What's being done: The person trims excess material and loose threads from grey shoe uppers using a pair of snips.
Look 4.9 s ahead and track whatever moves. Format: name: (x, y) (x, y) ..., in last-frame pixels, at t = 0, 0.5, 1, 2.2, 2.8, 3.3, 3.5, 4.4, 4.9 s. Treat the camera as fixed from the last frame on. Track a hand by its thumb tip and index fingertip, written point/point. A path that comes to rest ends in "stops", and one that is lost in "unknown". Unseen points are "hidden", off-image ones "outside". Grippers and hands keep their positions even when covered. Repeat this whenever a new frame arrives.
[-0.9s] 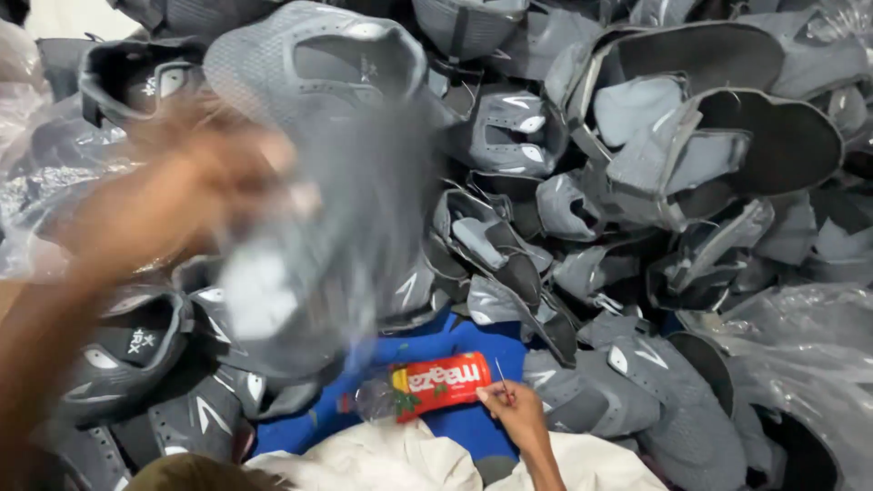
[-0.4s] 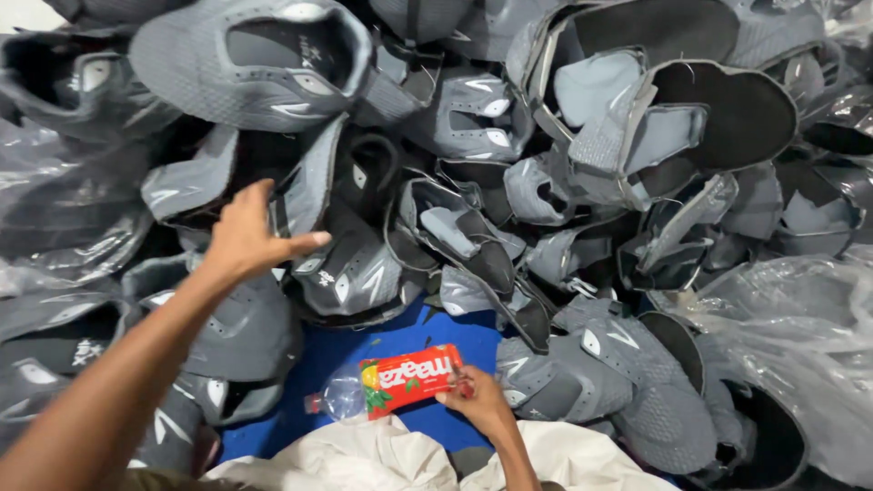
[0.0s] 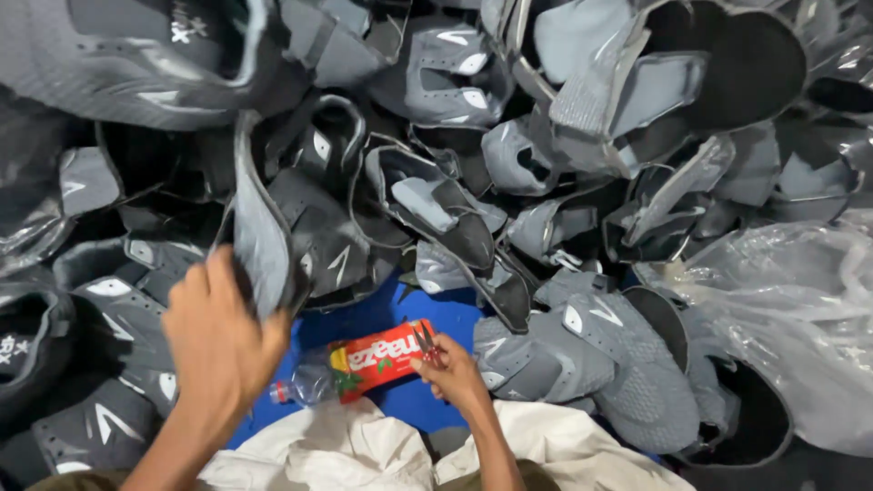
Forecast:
grey shoe upper: (259, 225) (305, 295) (339, 289) (345, 300) (338, 301) (326, 290) stops
red-handled thread snips: (427, 346) (438, 342) (441, 364) (426, 326) (403, 296) (412, 294) (394, 300) (373, 304) (374, 303)
left hand: (281, 312)/(228, 250) (348, 389)/(308, 322) (325, 284)/(305, 237) (322, 297)/(316, 245) (316, 298)/(312, 248) (344, 303)/(343, 279) (349, 306)/(353, 290) (336, 290)/(336, 287) (323, 277)/(322, 275)
right hand: (413, 362)/(422, 356) (428, 351)/(430, 347) (422, 372)/(429, 366) (399, 331)/(410, 321) (385, 304)/(393, 304) (383, 301)/(389, 310) (368, 308)/(374, 315) (366, 315)/(390, 298) (367, 313)/(395, 305)

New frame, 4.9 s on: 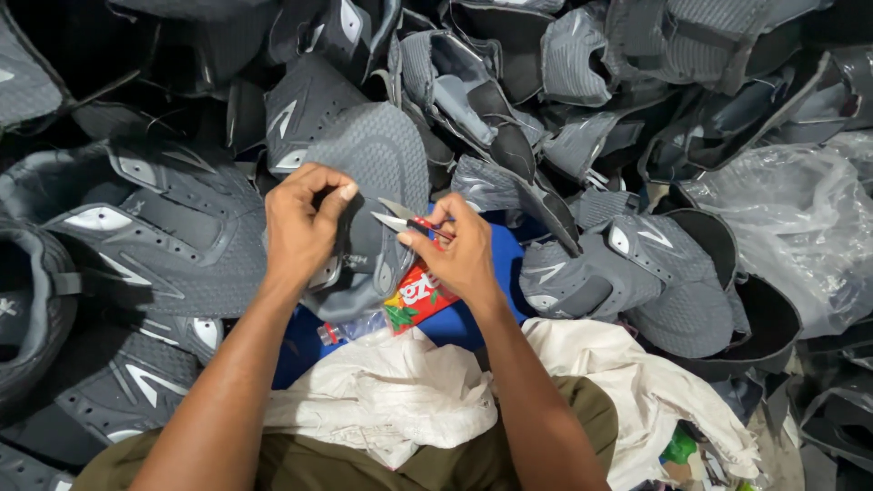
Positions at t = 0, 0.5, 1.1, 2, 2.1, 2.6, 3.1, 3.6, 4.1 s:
grey shoe upper: (357, 207) (360, 208) (359, 212) (363, 208) (364, 216) (329, 184) (322, 174) (319, 173) (317, 164)
red-handled thread snips: (411, 222) (392, 210) (391, 211) (445, 247) (449, 247) (510, 268) (431, 247) (428, 256) (390, 195)
left hand: (351, 190)/(347, 188) (352, 191)/(349, 189) (350, 190)/(347, 188) (328, 188)/(314, 172) (348, 204)/(336, 183) (377, 263)/(383, 241) (375, 218)/(327, 139) (376, 227)/(361, 163) (354, 227)/(364, 173)
right hand: (403, 234)/(436, 224) (382, 218)/(419, 211) (382, 220)/(417, 214) (447, 257)/(454, 245) (452, 260)/(458, 248) (513, 261)/(508, 247) (431, 262)/(436, 243) (423, 269)/(430, 251) (382, 207)/(396, 183)

